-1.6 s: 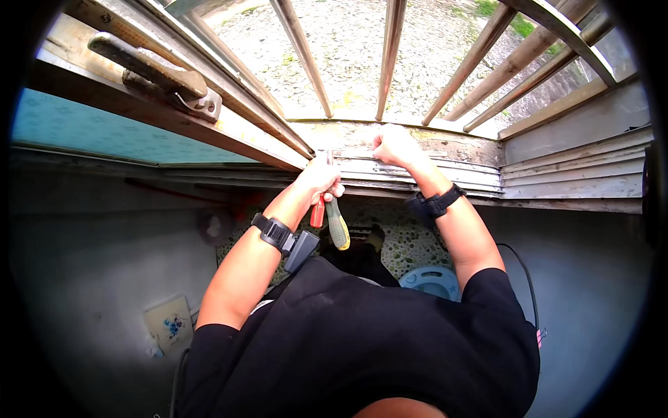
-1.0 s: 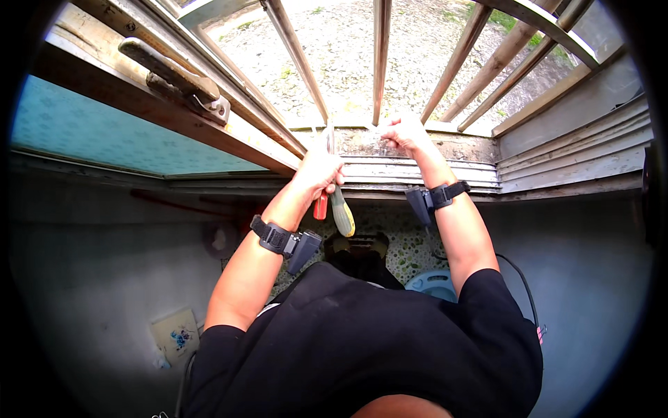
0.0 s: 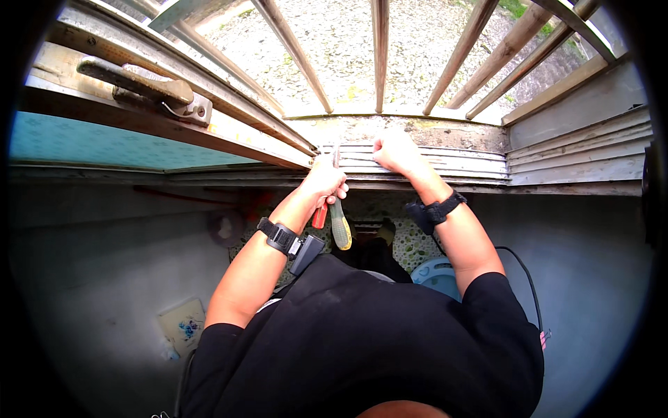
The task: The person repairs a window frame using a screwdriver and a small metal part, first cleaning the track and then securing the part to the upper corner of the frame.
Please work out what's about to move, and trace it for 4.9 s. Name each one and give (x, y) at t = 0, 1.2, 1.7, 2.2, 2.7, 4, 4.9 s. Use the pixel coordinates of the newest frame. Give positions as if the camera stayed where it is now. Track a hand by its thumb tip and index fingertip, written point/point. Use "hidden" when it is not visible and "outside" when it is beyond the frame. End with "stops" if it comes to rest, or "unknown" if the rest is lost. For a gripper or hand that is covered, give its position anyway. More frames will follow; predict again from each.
pair of screwdrivers, red and grey-yellow: (332, 201) (322, 202) (329, 181) (318, 213) (324, 204) (325, 197) (332, 192)
thin wooden stick: (395, 159) (397, 152) (406, 126) (458, 163) (406, 162) (438, 151) (383, 140)
flat metal tweezers: (336, 161) (334, 161) (342, 134) (326, 176) (329, 163) (341, 179) (334, 150)
left hand: (341, 180)/(341, 168) (335, 182)/(336, 162) (338, 153)/(342, 116) (327, 198)/(327, 166) (332, 183)/(331, 158) (336, 191)/(339, 171) (340, 167)/(340, 164)
right hand: (379, 153)/(377, 152) (383, 147)/(379, 145) (389, 121)/(390, 122) (445, 157)/(441, 158) (395, 154)/(393, 153) (423, 147)/(419, 148) (376, 139)/(375, 139)

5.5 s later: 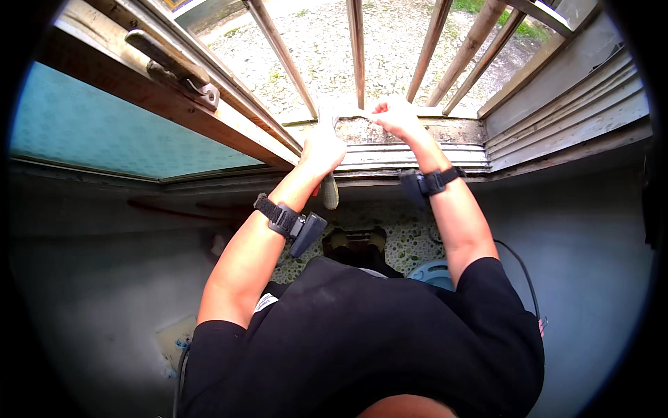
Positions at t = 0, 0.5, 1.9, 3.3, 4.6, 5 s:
pair of screwdrivers, red and grey-yellow: (327, 172) (312, 204) (368, 202) (374, 199) (311, 204) (312, 203)
thin wooden stick: (384, 117) (473, 146) (396, 192) (376, 208) (321, 209) (321, 206)
flat metal tweezers: (334, 125) (329, 198) (373, 179) (413, 172) (455, 150) (406, 149)
left hand: (330, 143)/(330, 111) (324, 210)/(323, 207) (385, 193)/(393, 187) (375, 165)/(379, 184) (330, 210)/(321, 211) (330, 206)/(324, 205)
right hand: (375, 119)/(374, 116) (463, 139)/(460, 141) (402, 198)/(400, 188) (410, 198)/(406, 194) (457, 151)/(457, 148) (415, 147)/(412, 142)

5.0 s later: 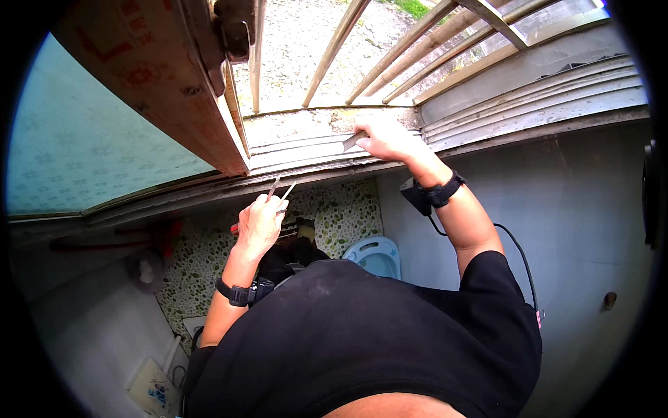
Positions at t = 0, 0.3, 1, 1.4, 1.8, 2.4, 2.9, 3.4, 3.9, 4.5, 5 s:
thin wooden stick: (274, 209) (276, 201) (284, 203) (286, 200) (288, 202) (285, 203) (285, 205) (286, 208) (281, 210) stops
flat metal tweezers: (357, 139) (419, 112) (407, 110) (410, 116) (415, 119) (413, 120) (418, 110) (396, 119) (403, 111) (382, 122) (389, 120)
right hand: (367, 136)/(362, 132) (425, 106)/(422, 103) (413, 110)/(411, 108) (418, 114)/(417, 114) (416, 116)/(416, 115) (418, 117)/(415, 115) (422, 111)/(419, 104) (400, 117)/(397, 112) (405, 106)/(402, 103) (380, 118)/(381, 115) (393, 111)/(393, 108)

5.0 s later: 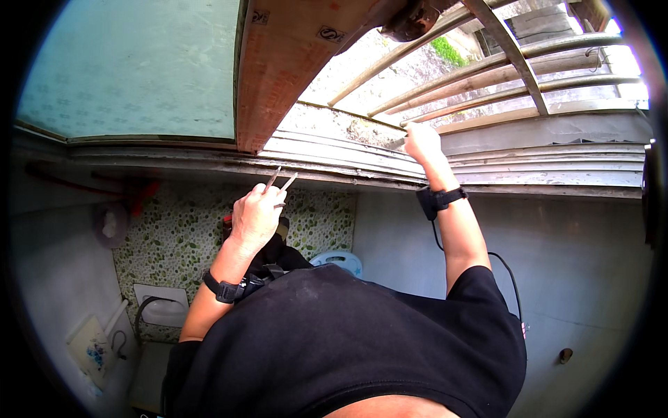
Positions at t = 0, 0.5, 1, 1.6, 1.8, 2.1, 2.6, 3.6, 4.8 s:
flat metal tweezers: (400, 142) (413, 148) (401, 130) (395, 145) (385, 134) (381, 141) (371, 135) (374, 128) (391, 146)
right hand: (406, 135)/(407, 132) (416, 136)/(417, 134) (399, 130)/(406, 127) (392, 143)/(397, 137) (389, 138)/(392, 129) (384, 142)/(386, 135) (378, 135)/(378, 126) (381, 129)/(384, 124) (407, 145)/(403, 142)

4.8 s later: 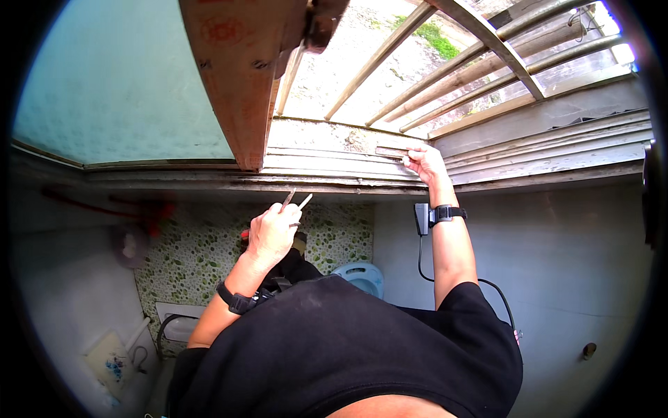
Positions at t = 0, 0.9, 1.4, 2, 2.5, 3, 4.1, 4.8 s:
pair of screwdrivers, red and grey-yellow: (276, 219) (281, 216) (284, 214) (314, 195) (321, 183) (322, 182) (318, 193) (327, 196)
thin wooden stick: (291, 216) (295, 213) (298, 210) (314, 200) (323, 185) (323, 188) (319, 200) (327, 203)
flat metal tweezers: (395, 154) (359, 148) (350, 147) (339, 146) (334, 145) (326, 144) (372, 142) (382, 131)
right hand: (410, 150)/(407, 148) (370, 146)/(369, 145) (354, 150)/(356, 141) (349, 151)/(349, 142) (340, 151)/(345, 146) (335, 150)/(338, 145) (381, 149)/(383, 144) (388, 134)/(387, 133)

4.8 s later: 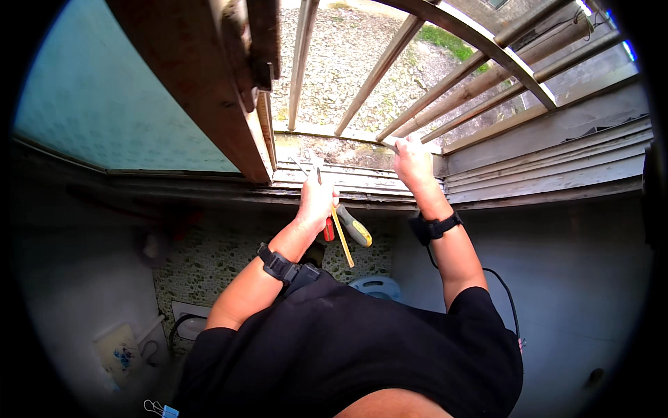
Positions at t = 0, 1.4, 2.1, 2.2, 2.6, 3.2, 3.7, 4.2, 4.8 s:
pair of screwdrivers, red and grey-yellow: (335, 211) (327, 221) (329, 225) (329, 225) (331, 225) (334, 224) (332, 219) (325, 212) (317, 211)
thin wooden stick: (335, 218) (324, 228) (325, 231) (326, 231) (328, 232) (330, 231) (330, 226) (325, 219) (317, 217)
flat metal tweezers: (392, 147) (362, 146) (365, 147) (359, 154) (359, 148) (338, 157) (333, 160) (403, 152) (401, 168)
left hand: (332, 181)/(331, 180) (330, 194)/(326, 175) (329, 194)/(326, 175) (330, 195)/(327, 175) (330, 193)/(326, 173) (332, 193)/(328, 171) (330, 187)/(324, 166) (321, 178)/(318, 169) (314, 178)/(315, 174)
right hand: (399, 150)/(398, 149) (359, 151)/(362, 145) (359, 148)/(365, 145) (354, 151)/(362, 149) (358, 146)/(366, 145) (344, 156)/(347, 149) (340, 157)/(347, 157) (410, 151)/(407, 149) (414, 169)/(414, 167)

